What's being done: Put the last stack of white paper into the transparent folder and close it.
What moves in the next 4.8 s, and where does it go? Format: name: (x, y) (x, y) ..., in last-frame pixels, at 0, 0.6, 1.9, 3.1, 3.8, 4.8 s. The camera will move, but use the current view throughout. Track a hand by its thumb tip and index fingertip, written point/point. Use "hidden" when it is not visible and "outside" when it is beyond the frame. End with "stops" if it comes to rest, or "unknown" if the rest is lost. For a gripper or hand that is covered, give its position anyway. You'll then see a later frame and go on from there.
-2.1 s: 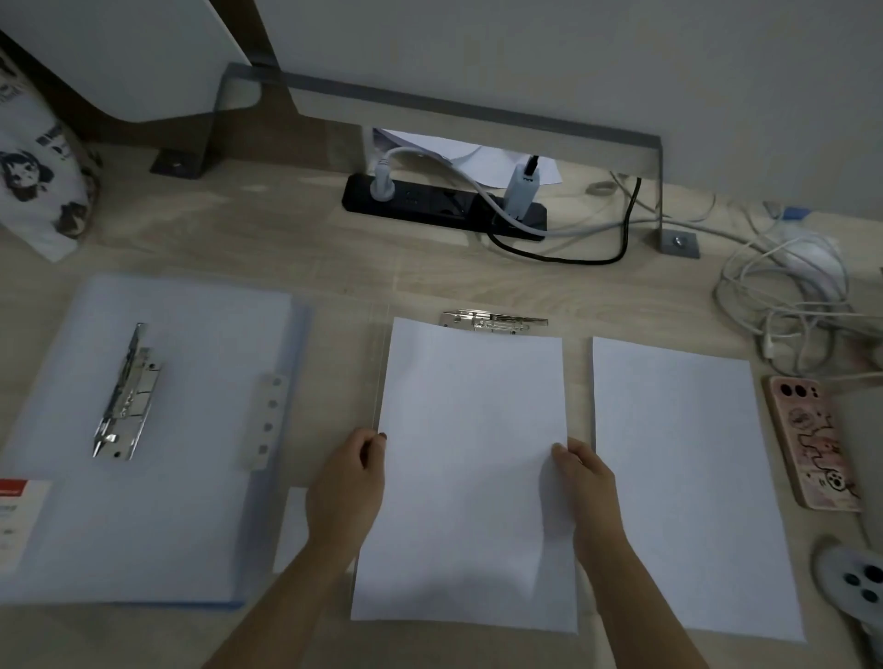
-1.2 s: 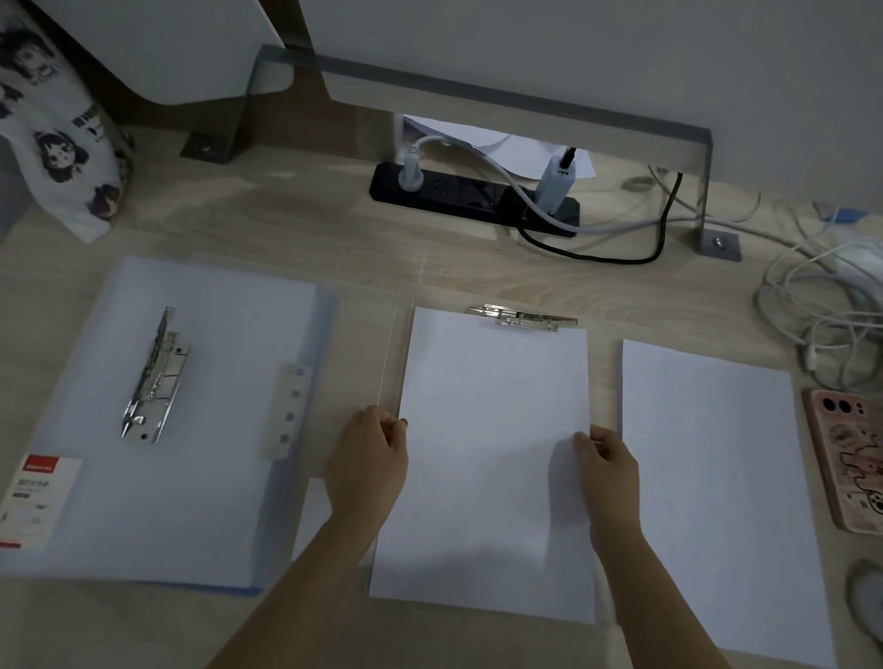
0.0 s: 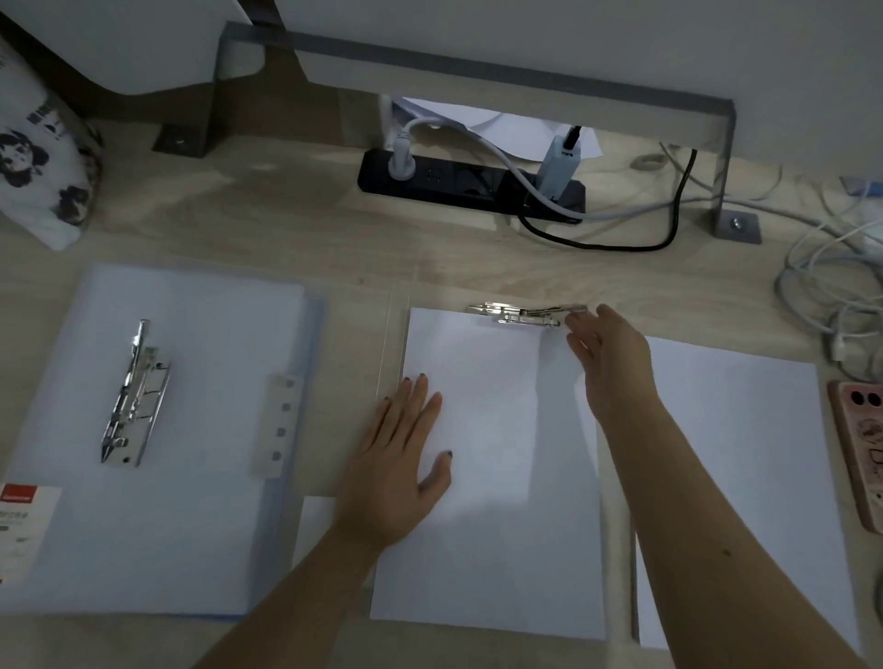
stack of white paper: (494, 466) (459, 488) stops
stack of white paper: (752, 476) (752, 476) (752, 476) (803, 502) (358, 460) (281, 430)
left hand: (446, 449)/(436, 394) (445, 448)/(433, 393) (557, 475)/(548, 421) (708, 486)/(639, 429) (240, 427)/(254, 412) (103, 376)/(135, 355)
right hand: (577, 319)/(583, 299) (516, 341)/(489, 288) (739, 501)/(760, 458) outside (435, 464)/(429, 431) (321, 458)/(335, 429)

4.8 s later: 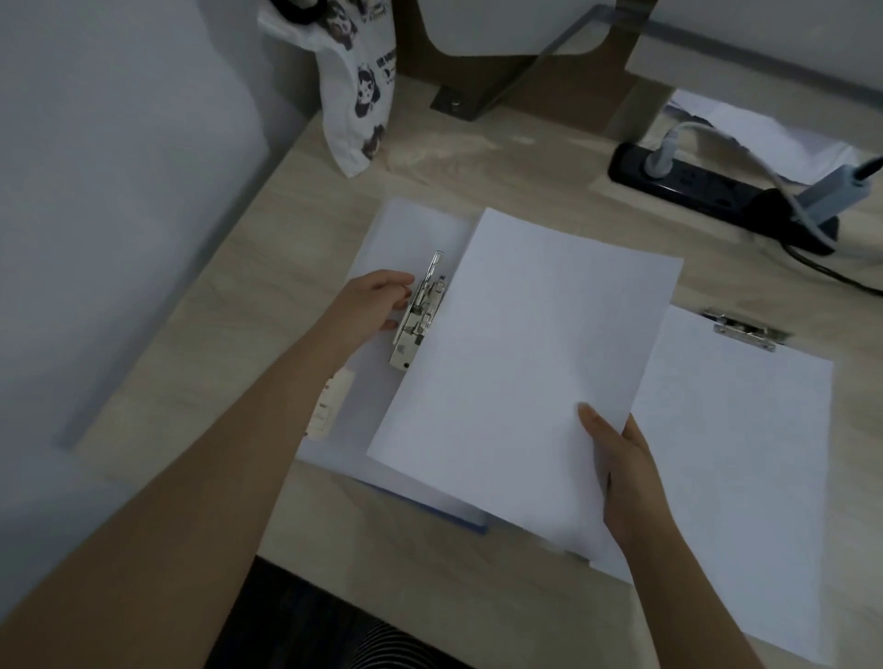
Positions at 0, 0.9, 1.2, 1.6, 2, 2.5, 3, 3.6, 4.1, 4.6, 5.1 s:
stack of white paper: (524, 375) (510, 377) (507, 374) (506, 377) (508, 377) (503, 378) (502, 375) (505, 375) (505, 378) (505, 380) (627, 371)
transparent clip folder: (393, 297) (388, 302) (381, 308) (381, 308) (381, 308) (388, 280) (388, 278) (383, 287) (382, 307) (384, 313) (607, 366)
left hand: (400, 289)/(417, 278) (404, 314)/(402, 318) (414, 387)/(377, 351) (389, 485)/(386, 364) (394, 472)/(389, 364) (408, 303)/(410, 316) (408, 298)/(413, 301) (419, 312)/(399, 351) (409, 342)/(418, 357) (401, 352)/(412, 360) (563, 328)/(605, 357)
right hand: (579, 408)/(577, 387) (562, 401)/(566, 387) (560, 400)/(563, 383) (558, 399)/(562, 384) (559, 399)/(564, 384) (560, 399)/(564, 384) (559, 400)/(561, 386) (559, 402)/(561, 390) (561, 403)/(562, 392) (559, 401)/(564, 389) (617, 387)/(588, 376)

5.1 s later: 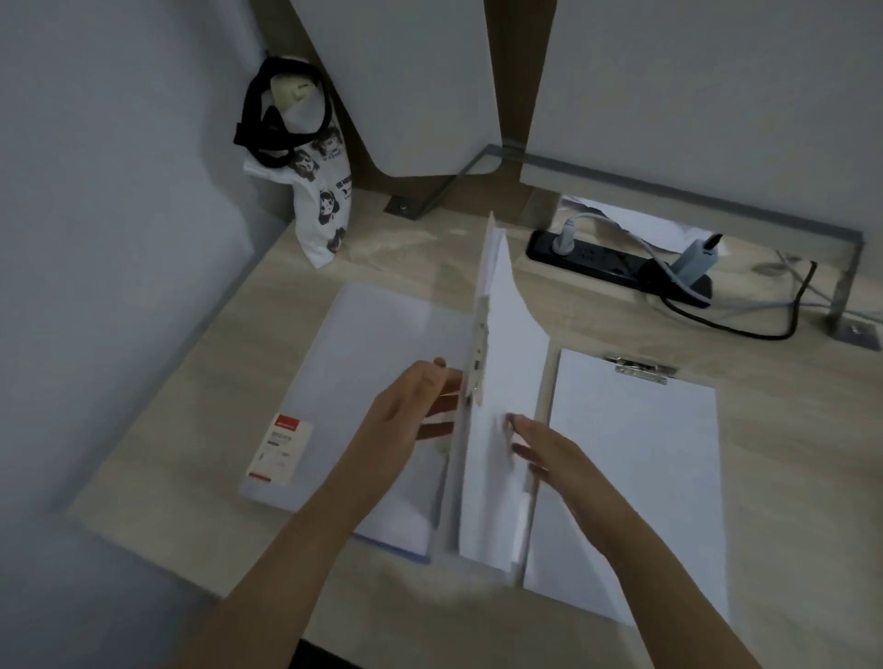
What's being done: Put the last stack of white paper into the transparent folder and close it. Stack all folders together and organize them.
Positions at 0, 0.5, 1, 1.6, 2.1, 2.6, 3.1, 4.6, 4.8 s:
stack of white paper: (504, 400) (699, 512) (646, 490) (595, 453) (595, 453) hidden hidden hidden hidden
transparent clip folder: (472, 393) (690, 508) (645, 493) (595, 458) (595, 458) (595, 458) (595, 458) (595, 458) (519, 522)
transparent clip folder: (362, 414) (362, 414) (362, 414) (377, 416) (411, 386) (530, 377) (567, 453) (689, 438) (500, 504)
blue folder: (407, 555) (407, 555) (407, 555) (407, 555) (407, 555) (407, 555) (384, 418) (587, 464) (610, 472)
left hand: (440, 368)/(476, 388) (586, 485)/(559, 444) (549, 460)/(524, 439) (323, 394)/(287, 380) (336, 346)/(331, 358) (454, 321)/(455, 327) (370, 398)/(300, 373) (525, 412)/(523, 393) (543, 428)/(546, 415)
right hand: (514, 417)/(501, 413) (774, 486)/(748, 488) (698, 513)/(700, 517) (440, 436)/(442, 428) (478, 390)/(490, 382) (626, 401)/(623, 383) (655, 472)/(665, 461) (707, 507)/(691, 515) (709, 485)/(706, 503)

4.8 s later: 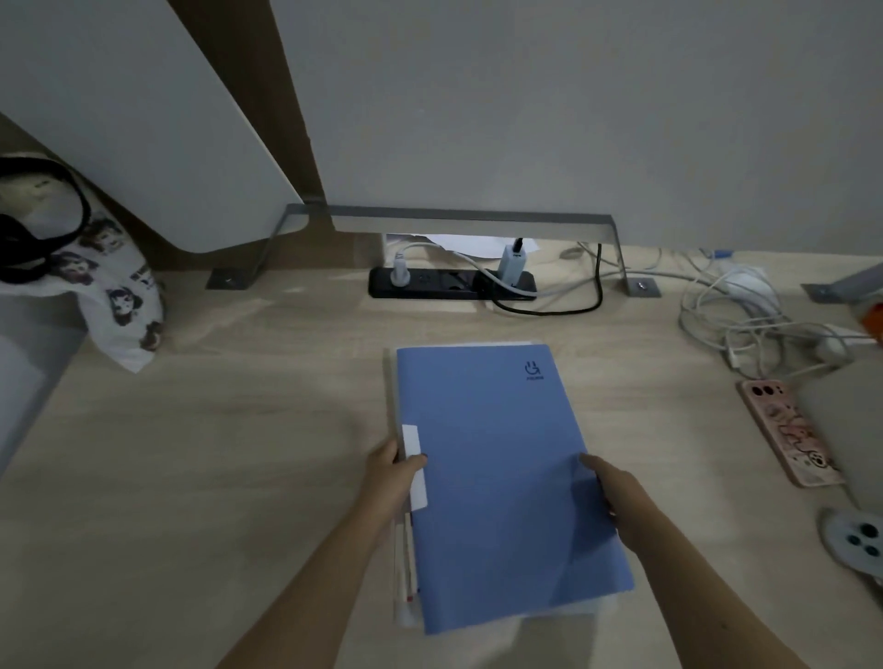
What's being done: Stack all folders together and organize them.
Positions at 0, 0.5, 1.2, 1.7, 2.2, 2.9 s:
transparent clip folder: (406, 579) (405, 506) (404, 324) (395, 343) hidden hidden
transparent clip folder: (410, 552) (416, 490) (430, 360) (433, 374) (335, 253) hidden
blue folder: (499, 476) (483, 482) (432, 430) (438, 448) (379, 419) (251, 401)
left hand: (422, 462)/(424, 447) (422, 419)/(399, 441) (351, 458)/(327, 388) (342, 480)/(320, 415) (298, 425)/(276, 402) (193, 357)/(190, 360)
right hand: (574, 457)/(581, 471) (539, 471)/(530, 470) (490, 445)/(498, 389) (480, 468)/(494, 403) (421, 420)/(430, 396) (286, 368)/(308, 397)

